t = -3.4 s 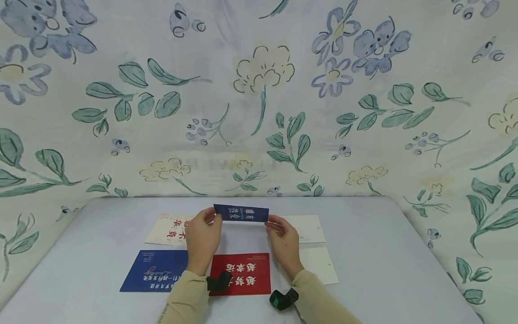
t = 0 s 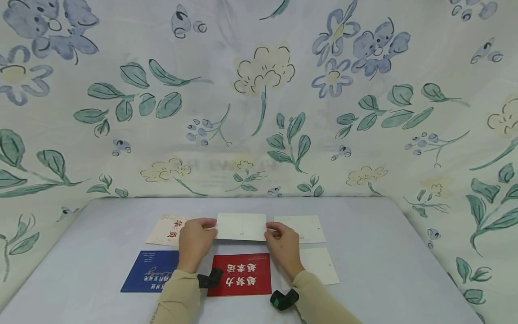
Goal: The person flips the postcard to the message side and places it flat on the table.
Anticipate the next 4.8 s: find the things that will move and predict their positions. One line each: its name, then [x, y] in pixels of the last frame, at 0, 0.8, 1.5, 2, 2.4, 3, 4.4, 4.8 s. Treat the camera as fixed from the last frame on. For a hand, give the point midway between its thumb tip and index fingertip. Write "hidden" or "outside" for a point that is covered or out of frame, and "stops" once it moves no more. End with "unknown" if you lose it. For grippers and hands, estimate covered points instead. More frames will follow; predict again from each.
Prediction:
left hand: [203, 224] [205, 227] [207, 229] [207, 227] [208, 223] [206, 221] [200, 259] [204, 264]
right hand: [253, 227] [252, 230] [252, 230] [251, 230] [247, 230] [248, 233] [256, 253] [254, 259]

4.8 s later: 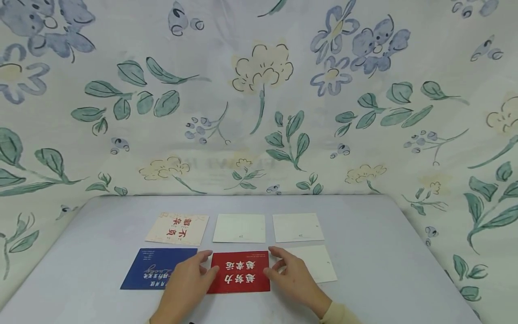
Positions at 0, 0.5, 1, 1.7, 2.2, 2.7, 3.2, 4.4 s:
red postcard with white characters: [239, 272] [239, 272] [239, 271] [238, 269] [240, 265] [240, 260] [239, 258] [240, 251]
left hand: [202, 262] [207, 265] [209, 265] [208, 262] [210, 258] [206, 254] [203, 251] [201, 247]

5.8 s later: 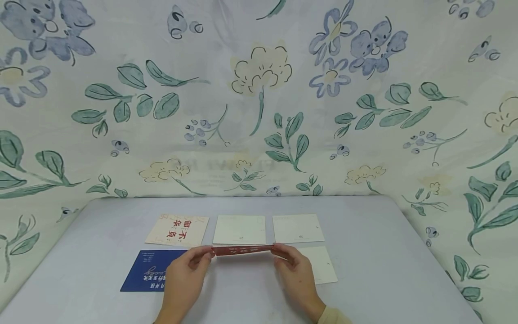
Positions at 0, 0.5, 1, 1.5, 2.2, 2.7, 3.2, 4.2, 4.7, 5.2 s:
red postcard with white characters: [242, 250] [243, 252] [242, 251] [241, 252] [239, 254] [238, 257] [237, 261] stops
left hand: [199, 249] [199, 247] [199, 250] [198, 254] [197, 259] [197, 261] [196, 264] [197, 269] [197, 270] [193, 265]
right hand: [261, 250] [261, 248] [260, 248] [258, 250] [257, 255] [256, 259] [254, 265] stops

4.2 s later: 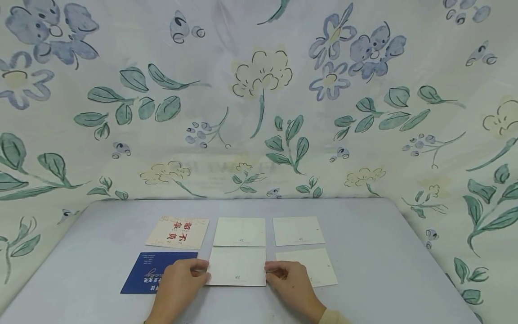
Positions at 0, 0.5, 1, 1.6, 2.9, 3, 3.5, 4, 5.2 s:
left hand: [197, 271] [198, 272] [193, 267] [171, 261] [126, 257] [126, 258] [126, 261] stops
right hand: [252, 270] [253, 269] [252, 266] [233, 260] [181, 270] [179, 271] [172, 276] [168, 277] [173, 268]

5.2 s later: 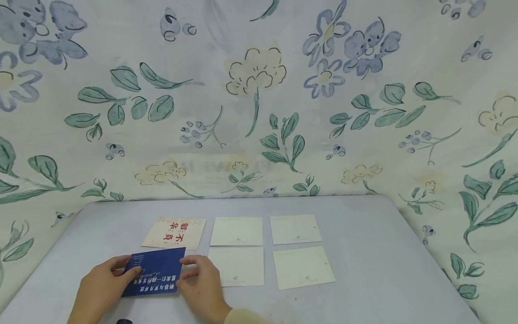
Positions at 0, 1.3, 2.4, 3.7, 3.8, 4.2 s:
blue postcard with gold script: [154, 272] [152, 261] stops
left hand: [125, 262] [112, 252] [105, 248] [97, 249] stops

